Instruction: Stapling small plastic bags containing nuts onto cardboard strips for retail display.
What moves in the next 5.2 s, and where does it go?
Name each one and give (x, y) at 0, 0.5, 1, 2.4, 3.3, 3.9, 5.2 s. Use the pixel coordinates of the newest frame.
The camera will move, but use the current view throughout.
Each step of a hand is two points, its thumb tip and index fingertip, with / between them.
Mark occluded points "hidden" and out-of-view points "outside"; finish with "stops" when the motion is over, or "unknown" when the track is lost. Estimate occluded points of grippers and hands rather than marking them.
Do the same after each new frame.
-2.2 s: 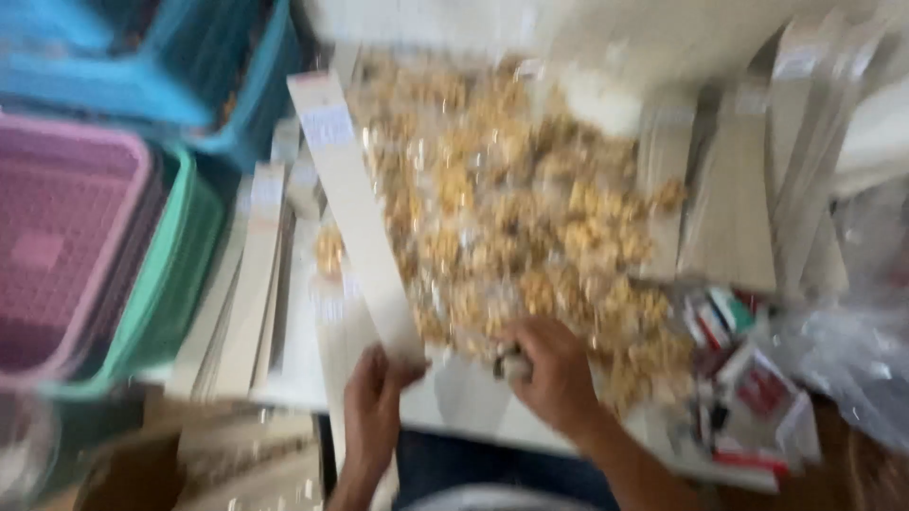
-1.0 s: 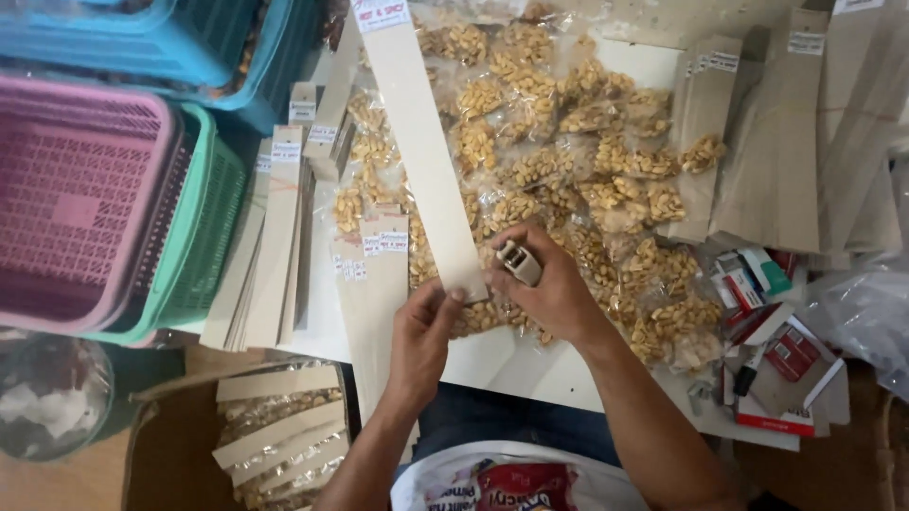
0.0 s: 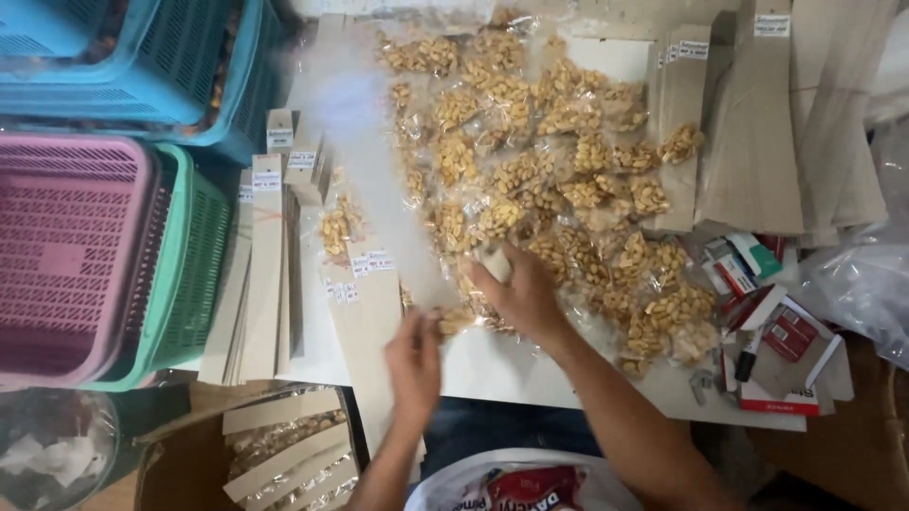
small beige stapler: (491, 265) (511, 296) (478, 233) (455, 265) (514, 278) (457, 238) (452, 224)
labeled cardboard strip: (381, 185) (383, 165) (382, 159) (381, 200) (397, 229) (417, 227) (395, 237)
small clear bag of nuts: hidden (522, 318) (465, 313) hidden hidden hidden hidden
small clear bag of nuts: hidden hidden hidden hidden (477, 337) (460, 325) hidden
left hand: (432, 319)/(434, 307) (439, 295)/(442, 288) (440, 296)/(456, 311) (429, 300)/(447, 297) (423, 304)/(426, 291) (440, 299)/(448, 337) (422, 296)/(440, 301)
right hand: (473, 278)/(489, 252) (489, 302)/(488, 285) (447, 256)/(454, 248) (434, 280)/(447, 265) (487, 303)/(487, 299) (440, 216)/(427, 242) (438, 200)/(421, 230)

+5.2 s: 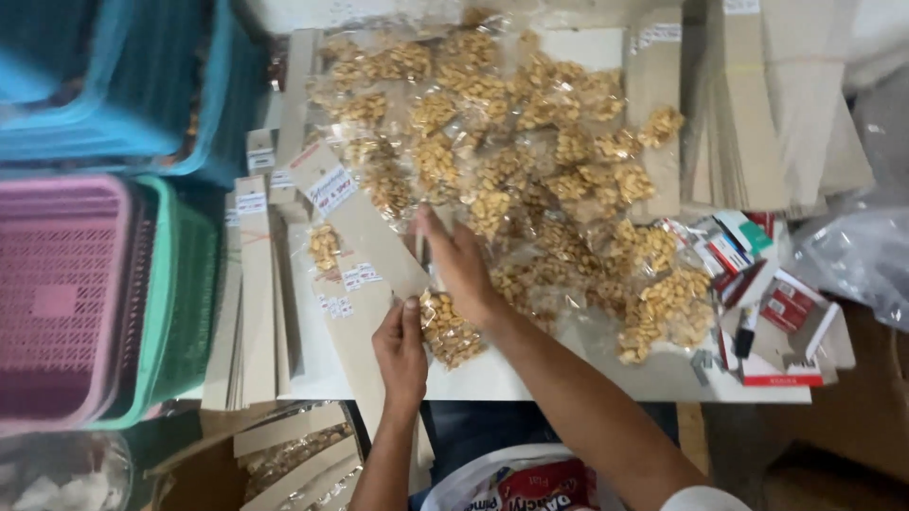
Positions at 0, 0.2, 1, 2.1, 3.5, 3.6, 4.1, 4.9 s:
small beige stapler: (435, 231) (435, 243) (503, 249) (496, 275) (413, 265) (419, 258) (427, 255) (425, 219)
labeled cardboard strip: (381, 248) (391, 253) (388, 267) (343, 298) (414, 306) (378, 306) (390, 289) (427, 295)
left hand: (413, 304)/(432, 308) (417, 308)/(437, 320) (404, 303)/(399, 293) (372, 314)/(366, 309) (408, 319)/(427, 321) (381, 323)/(401, 323) (369, 300)/(384, 281) (406, 305)/(431, 308)
right hand: (417, 209)/(405, 240) (431, 213)/(410, 239) (482, 256)/(499, 237) (473, 292)/(483, 264) (384, 235)/(383, 255) (402, 273)/(413, 257) (416, 284)/(413, 259) (399, 230)/(414, 217)

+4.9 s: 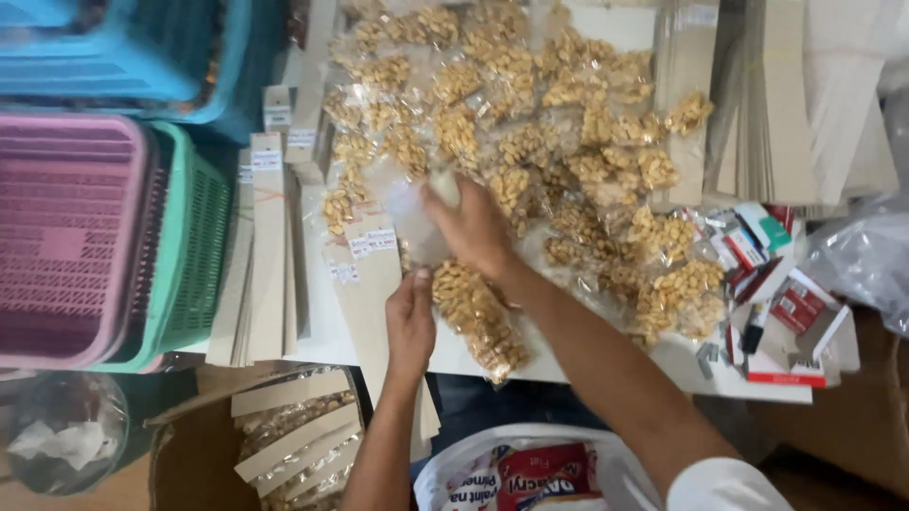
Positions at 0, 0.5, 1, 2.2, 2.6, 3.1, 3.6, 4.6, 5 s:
small beige stapler: (445, 189) (456, 222) (427, 184) (431, 169) (455, 196) (602, 246) (657, 169) (491, 316) (474, 381)
labeled cardboard strip: (440, 267) (423, 267) (432, 277) (437, 271) (449, 287) outside hidden hidden hidden
labeled cardboard strip: hidden hidden hidden hidden hidden (371, 348) (371, 348) (364, 310) (286, 252)
small clear bag of nuts: hidden (425, 267) (438, 281) hidden hidden hidden hidden hidden hidden
small clear bag of nuts: hidden hidden hidden hidden hidden hidden (462, 314) (462, 314) (458, 335)
left hand: (420, 274)/(444, 280) (384, 257)/(392, 246) (406, 268)/(430, 274) (401, 245)/(424, 260) (423, 287)/(438, 296) outside (338, 457)/(336, 441) (369, 396)/(366, 417) (372, 365)/(380, 365)
right hand: (419, 197)/(433, 187) (443, 240)/(449, 230) (403, 178)/(403, 198) (403, 191)/(415, 178) (435, 173)/(441, 193) (571, 224)/(569, 244) (612, 169)/(622, 171) (485, 311)/(479, 320) (481, 355)/(468, 364)

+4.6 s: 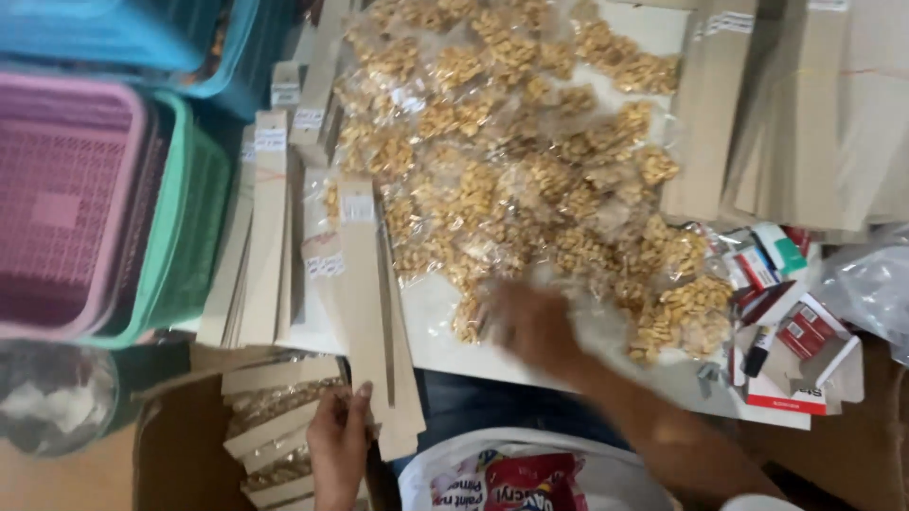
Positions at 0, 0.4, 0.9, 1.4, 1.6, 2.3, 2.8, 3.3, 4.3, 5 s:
small beige stapler: (497, 315) (473, 379) (472, 294) (474, 255) (463, 226) (514, 236) (536, 265) (496, 250) (500, 215) (471, 213)
labeled cardboard strip: (365, 298) (288, 232) (367, 174) (364, 150) (384, 142) (316, 167) (372, 174) (421, 163) (411, 175) (393, 150)
small clear bag of nuts: (467, 315) (462, 334) (439, 346) (441, 323) (445, 312) (414, 313) hidden hidden hidden hidden
small clear bag of nuts: hidden hidden hidden hidden hidden (453, 281) (476, 334) (470, 309) (472, 295) hidden
left hand: (364, 386)/(359, 405) (370, 355)/(378, 355) (417, 311)/(433, 290) (418, 296)/(425, 278) (419, 304)/(408, 284) (404, 285)/(414, 286) (437, 274)/(443, 261) (455, 275)/(470, 273) (438, 283)/(451, 290) (430, 271)/(450, 275)
right hand: (491, 309)/(485, 318) (482, 354)/(469, 362) (459, 308)/(457, 282) (442, 275)/(445, 254) (447, 217)/(427, 235) (484, 250)/(492, 225) (486, 279)/(492, 260) (474, 270)/(480, 243) (505, 222)/(503, 201) (445, 226)/(456, 228)

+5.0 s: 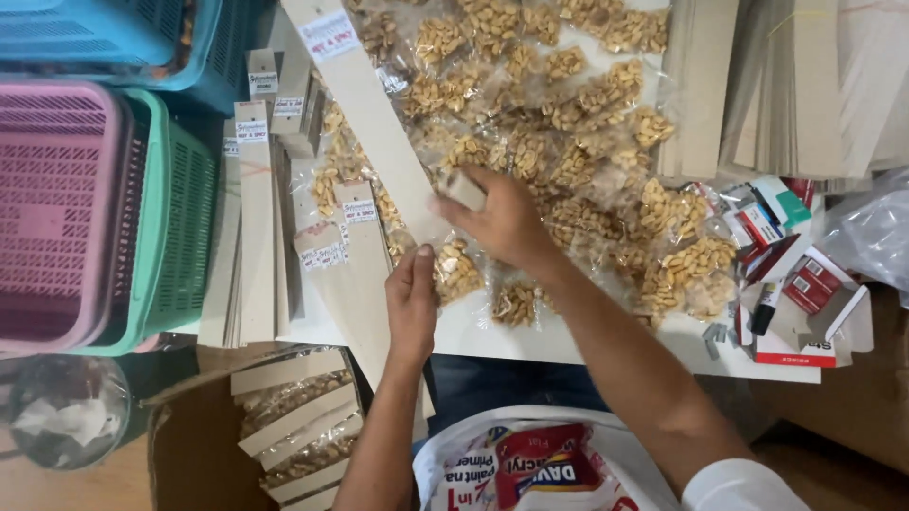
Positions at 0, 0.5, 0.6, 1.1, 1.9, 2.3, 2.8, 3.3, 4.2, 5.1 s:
small beige stapler: (463, 190) (448, 119) (460, 101) (435, 213) (456, 152) (466, 198) (419, 208) (439, 173) (438, 297) (448, 209)
labeled cardboard strip: (376, 131) (327, 179) (334, 191) (353, 174) (350, 195) (356, 213) (378, 197) (411, 189) (400, 182) (375, 218)
left hand: (426, 254)/(447, 256) (395, 271)/(401, 262) (392, 268)/(384, 259) (390, 246)/(411, 240) (385, 259)/(377, 255) (382, 258)/(376, 252) (400, 249)/(423, 254) (431, 259)/(443, 278) (411, 238)/(429, 229) (394, 251)/(404, 255)
right hand: (437, 205)/(449, 207) (424, 153)/(451, 128) (453, 135)/(469, 109) (425, 230)/(433, 213) (450, 179)/(470, 161) (456, 209)/(465, 179) (405, 228)/(409, 193) (399, 142)/(396, 174) (437, 269)/(432, 266) (449, 203)/(448, 195)

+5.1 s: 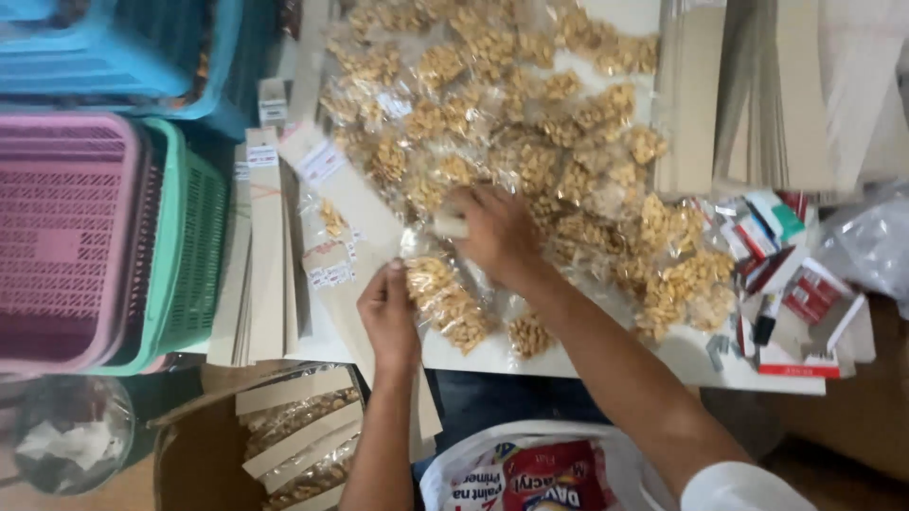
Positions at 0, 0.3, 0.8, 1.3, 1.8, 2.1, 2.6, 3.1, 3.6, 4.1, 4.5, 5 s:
small beige stapler: (452, 224) (500, 198) (508, 309) (513, 212) (430, 191) (428, 176) (517, 148) (412, 157) (418, 157) (423, 157) (399, 121) (554, 91)
labeled cardboard strip: (381, 234) (381, 233) (355, 241) (379, 227) (392, 225) (419, 233) (388, 218) (392, 225) (381, 223) (396, 219) (400, 224) (413, 221)
small clear bag of nuts: hidden hidden hidden (459, 290) (425, 263) (446, 276) (420, 250) hidden hidden hidden hidden hidden
small clear bag of nuts: hidden hidden hidden hidden hidden hidden (454, 186) (421, 251) (405, 246) hidden hidden hidden
small clear bag of nuts: hidden hidden hidden hidden hidden hidden hidden hidden hidden (402, 218) (410, 232) (423, 228)
left hand: (400, 266)/(410, 270) (388, 259)/(383, 248) (362, 270)/(359, 258) (385, 263)/(388, 248) (391, 248)/(413, 262) (421, 263)/(437, 265) (384, 231)/(378, 224) (381, 241)/(410, 244) (370, 237)/(379, 233) (363, 215)/(372, 197) (377, 218)/(401, 236) (389, 212)/(405, 215)
right hand: (453, 218)/(452, 210) (453, 206)/(455, 206) (510, 298)/(495, 283) (481, 247)/(476, 234) (401, 209)/(412, 192) (417, 156)/(404, 191) (483, 185)/(491, 177) (374, 164)/(385, 167) (477, 142)/(471, 106) (415, 183)/(407, 164) (365, 137)/(366, 148) (516, 100)/(539, 96)

